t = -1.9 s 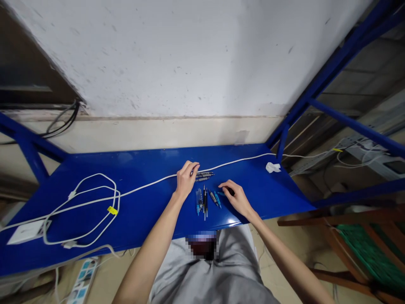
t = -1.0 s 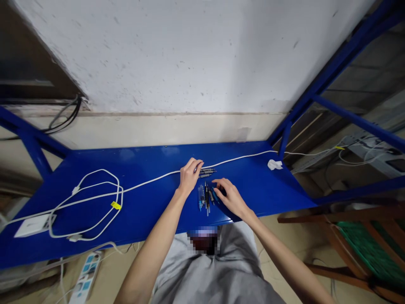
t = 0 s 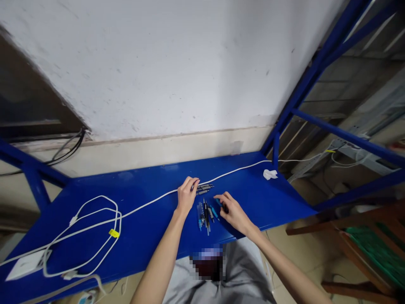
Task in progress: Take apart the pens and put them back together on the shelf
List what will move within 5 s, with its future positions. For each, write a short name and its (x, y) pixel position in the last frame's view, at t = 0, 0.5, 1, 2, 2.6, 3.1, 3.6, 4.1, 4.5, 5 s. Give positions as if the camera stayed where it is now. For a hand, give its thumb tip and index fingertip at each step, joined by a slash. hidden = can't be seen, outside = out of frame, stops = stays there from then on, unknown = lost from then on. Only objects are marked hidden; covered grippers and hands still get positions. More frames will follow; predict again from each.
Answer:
thin pen ink refill: hidden hidden hidden hidden (210, 168) (206, 176) (204, 180) (203, 181) (201, 183) (200, 182)
left hand: (198, 182)/(200, 181) (198, 182)/(200, 181) (199, 182)/(201, 180) (200, 182)/(202, 181) (201, 182)/(203, 181) (203, 185)/(205, 186) (201, 184)/(203, 185) (201, 184)/(204, 185) (202, 183)/(203, 182) (206, 186)/(207, 182)
right hand: (224, 211)/(212, 199) (221, 209)/(212, 202) (209, 218)/(201, 200) (210, 230)/(200, 199) (207, 177)/(213, 161) (205, 181)/(208, 170) (204, 184)/(205, 175) (204, 184)/(204, 175) (214, 176)/(207, 173) (208, 181)/(204, 178)

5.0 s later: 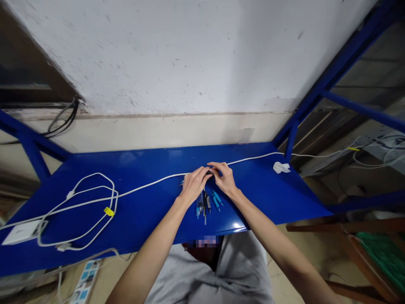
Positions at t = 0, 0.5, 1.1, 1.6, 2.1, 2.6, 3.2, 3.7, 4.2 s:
left hand: (209, 173)/(210, 170) (201, 168)/(203, 170) (200, 168)/(203, 170) (201, 168)/(204, 170) (200, 167)/(204, 168) (202, 169)/(204, 169) stops
right hand: (212, 168)/(207, 165) (206, 179)/(206, 181) (201, 196)/(201, 192) (202, 194)/(202, 191) (203, 165)/(203, 163) (205, 168)/(205, 167) (204, 170)/(209, 173) (205, 169)/(208, 172) (208, 163)/(208, 171)

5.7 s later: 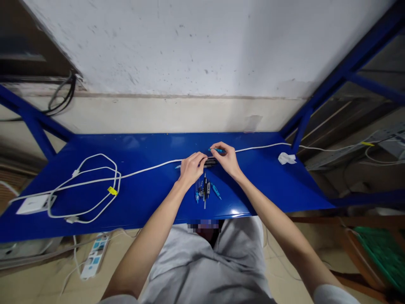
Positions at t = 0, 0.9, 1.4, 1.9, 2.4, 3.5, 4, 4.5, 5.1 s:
blue translucent pen barrel: (192, 163) (196, 164) (196, 163) (197, 162) (199, 163) (200, 159) (198, 151) (200, 155) (197, 155)
left hand: (206, 158)/(208, 160) (210, 160)/(211, 160) (210, 160)/(211, 160) (211, 162)/(212, 160) (209, 167)/(217, 150) (206, 162)/(214, 149) (204, 153)/(203, 151) (202, 155)/(204, 154) (202, 156)/(201, 155)
right hand: (212, 152)/(212, 152) (214, 157)/(214, 158) (213, 158)/(215, 157) (213, 162)/(214, 159) (210, 163)/(206, 164) (209, 159)/(208, 157) (209, 150)/(209, 151) (209, 152)/(209, 159) (209, 151)/(210, 157)

